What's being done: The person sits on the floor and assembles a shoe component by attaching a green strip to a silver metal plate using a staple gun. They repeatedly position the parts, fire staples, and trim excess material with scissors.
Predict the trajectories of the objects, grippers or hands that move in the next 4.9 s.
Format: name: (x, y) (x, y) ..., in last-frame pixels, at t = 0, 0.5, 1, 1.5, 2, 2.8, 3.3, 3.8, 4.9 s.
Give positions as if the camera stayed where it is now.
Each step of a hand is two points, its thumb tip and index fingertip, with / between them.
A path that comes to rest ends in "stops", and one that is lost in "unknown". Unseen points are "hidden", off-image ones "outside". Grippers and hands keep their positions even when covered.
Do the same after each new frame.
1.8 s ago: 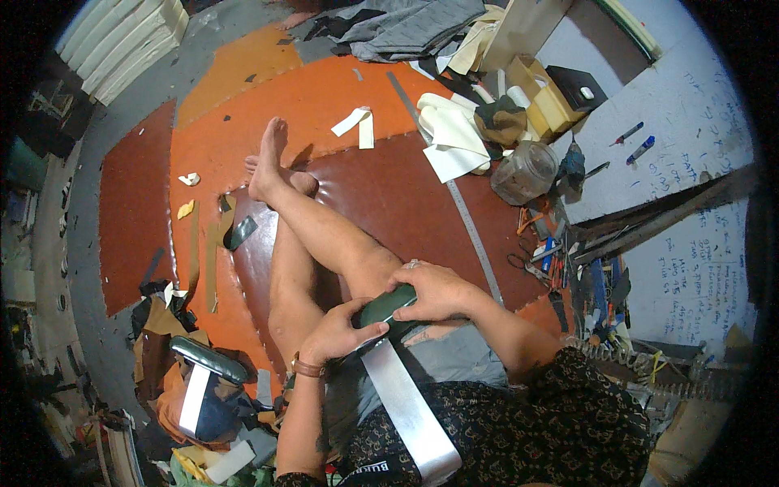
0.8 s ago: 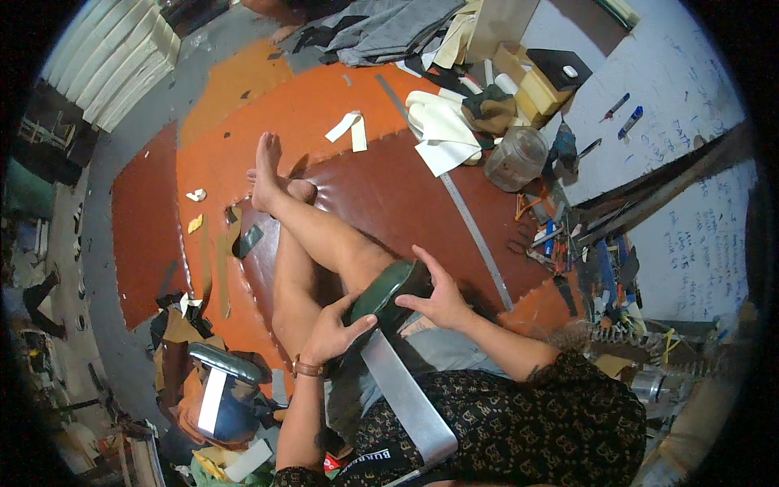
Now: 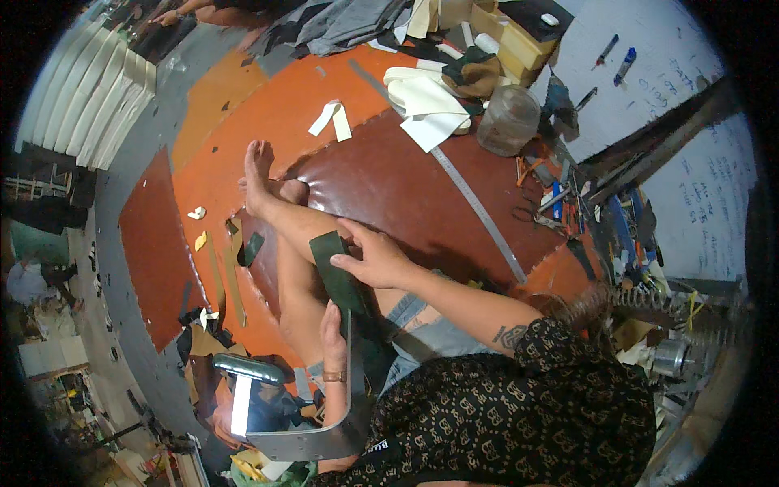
bent metal bracket with green leather pad and strip: (358, 335) (402, 314) (403, 314) (394, 308) (392, 304) (397, 307) (340, 338) (320, 291) (302, 272)
left hand: (335, 308)/(341, 292) (371, 300)/(354, 286) (373, 296)/(358, 280) (368, 313)/(342, 294) (367, 320)/(343, 295) (373, 293)/(344, 278) (355, 314)/(345, 297) (361, 319)/(347, 307) (381, 335)/(384, 339)
right hand: (334, 266)/(344, 216) (371, 282)/(376, 222) (371, 286)/(366, 221) (353, 285)/(346, 227) (352, 281)/(342, 223) (374, 231)/(392, 220) (339, 384)/(305, 309) (278, 296)/(260, 261) (266, 274)/(258, 234)

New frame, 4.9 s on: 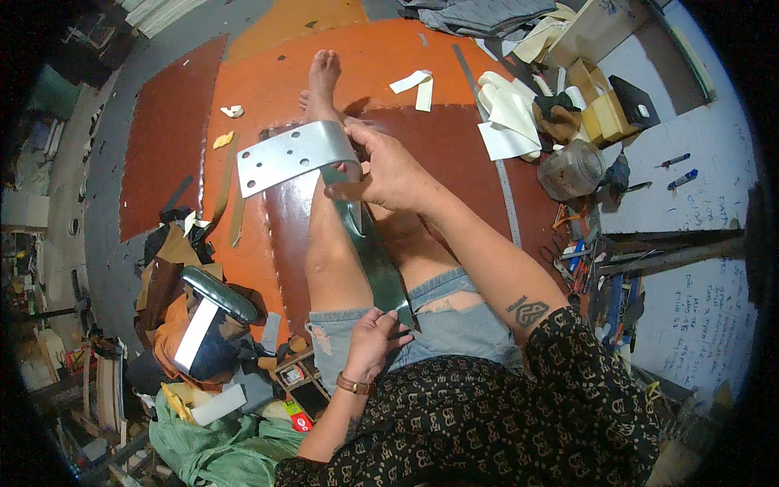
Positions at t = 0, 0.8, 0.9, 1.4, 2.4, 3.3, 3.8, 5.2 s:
bent metal bracket with green leather pad and strip: (353, 213) (338, 219) (335, 220) (343, 218) (344, 223) (343, 228) (344, 228) (381, 211)
large metal scissors: (564, 256) (562, 254) (557, 257) (563, 257) (508, 290) (426, 287) (428, 293) (490, 237)
left hand: (395, 312)/(395, 317) (387, 302)/(392, 316) (388, 303)/(393, 319) (394, 299)/(402, 316) (400, 311)/(413, 326) (403, 312)/(417, 321) (408, 320)/(419, 329) (369, 272)/(365, 248)
right hand: (327, 197)/(333, 151) (538, 216)/(536, 217) (547, 242)/(546, 247) (551, 248)/(555, 259) (500, 299)/(489, 304) (453, 307)/(458, 283) (456, 313)/(456, 291) (390, 293)/(380, 250)

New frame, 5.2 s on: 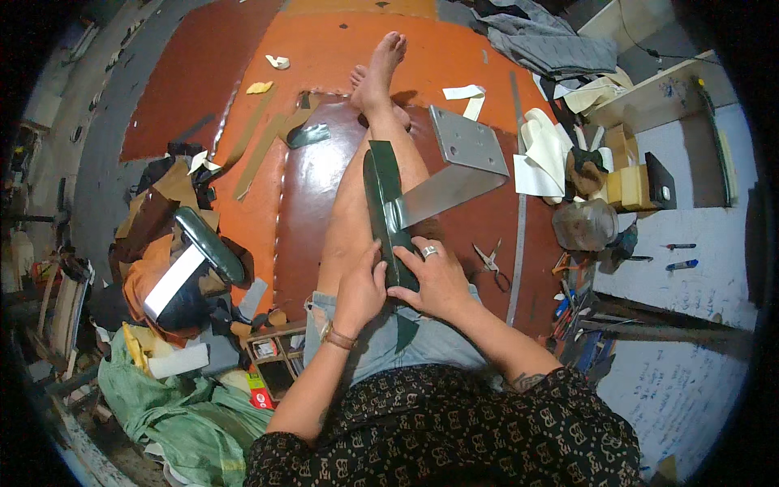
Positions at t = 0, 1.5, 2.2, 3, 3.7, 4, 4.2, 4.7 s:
bent metal bracket with green leather pad and strip: (410, 208) (361, 262) (361, 292) (436, 317) (425, 319) (429, 321) (431, 319) (457, 313)
left hand: (381, 266)/(383, 241) (323, 270)/(318, 243) (384, 234)/(419, 238) (444, 258)/(451, 253) (442, 262)/(453, 265) (449, 272)/(445, 255) (455, 280)/(446, 260) (479, 290)/(471, 277)
right hand: (396, 292)/(398, 247) (342, 235)/(336, 217) (489, 234)/(498, 196) (489, 259)/(491, 229) (489, 250)/(488, 227) (457, 306)/(503, 247) (458, 303)/(505, 248) (488, 295)/(514, 245)

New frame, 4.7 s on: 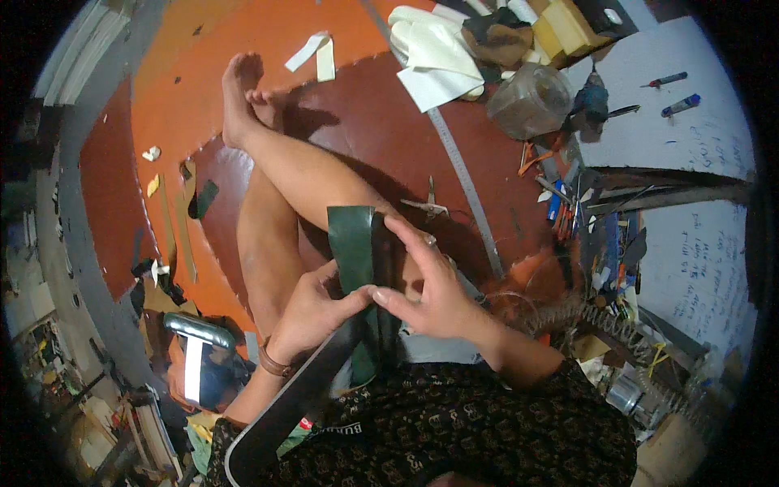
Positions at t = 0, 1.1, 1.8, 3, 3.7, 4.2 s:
bent metal bracket with green leather pad and strip: (349, 335) (328, 335) (339, 338) (337, 335) (349, 331) (351, 324)
left hand: (372, 292)/(370, 272) (362, 274)/(344, 252) (373, 278)/(347, 251) (343, 329)/(336, 284) (346, 321)/(348, 294) (355, 284)/(325, 249)
right hand: (376, 300)/(392, 217) (429, 235)/(444, 204) (381, 251)/(383, 201) (354, 260)/(354, 204) (358, 278)/(373, 274) (364, 276)/(379, 270)

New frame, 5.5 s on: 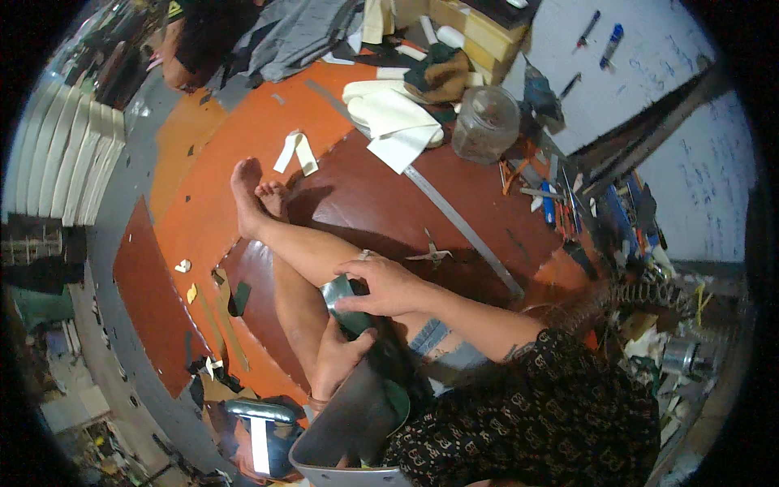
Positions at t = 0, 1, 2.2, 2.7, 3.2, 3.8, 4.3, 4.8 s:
bent metal bracket with green leather pad and strip: (360, 384) (358, 375) (319, 380) (305, 381) (313, 377) (311, 454) (274, 435) (289, 360)
large metal scissors: (435, 256) (434, 255) (449, 255) (470, 258) (485, 276) (478, 264) (411, 312) (340, 306)
left hand: (373, 330)/(359, 311) (229, 425)/(295, 428) (218, 389)/(259, 391) (233, 388)/(234, 337) (290, 374)/(245, 325) (348, 472)/(250, 443) (232, 456)/(231, 439) (323, 397)/(308, 367)
right hand: (340, 303)/(338, 273) (439, 263)/(439, 253) (447, 266)/(446, 252) (474, 268)/(468, 263) (471, 287)/(477, 275) (470, 297)/(469, 262) (404, 346)/(404, 294) (345, 367)/(323, 282)

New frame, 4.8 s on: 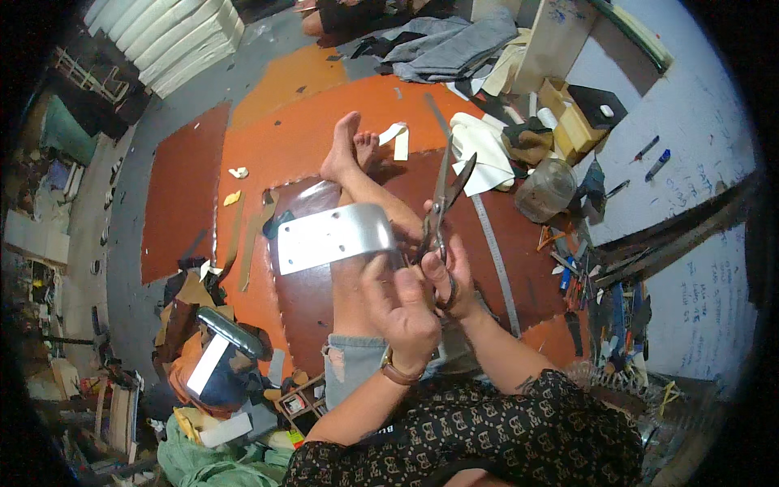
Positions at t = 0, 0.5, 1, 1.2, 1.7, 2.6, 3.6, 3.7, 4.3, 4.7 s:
bent metal bracket with green leather pad and strip: (377, 239) (376, 245) (374, 236) (372, 222) (369, 222) (365, 241) stops
large metal scissors: (438, 219) (408, 185) (366, 187) (386, 182) (400, 183) (431, 372) (418, 361) stops
left hand: (400, 273)/(392, 250) (374, 292)/(369, 281) (394, 311)/(389, 306) (363, 255)/(362, 250) (358, 264)/(356, 256) (390, 333)/(388, 336) (386, 331)/(383, 340) stops
right hand: (429, 258)/(424, 206) (373, 230)/(389, 180) (346, 239)/(356, 174) (356, 234)/(368, 165) (373, 231)/(389, 164) (428, 363)/(427, 399) (402, 359)/(421, 392) (402, 359)/(421, 393) (409, 360)/(417, 392) (410, 354)/(413, 390)

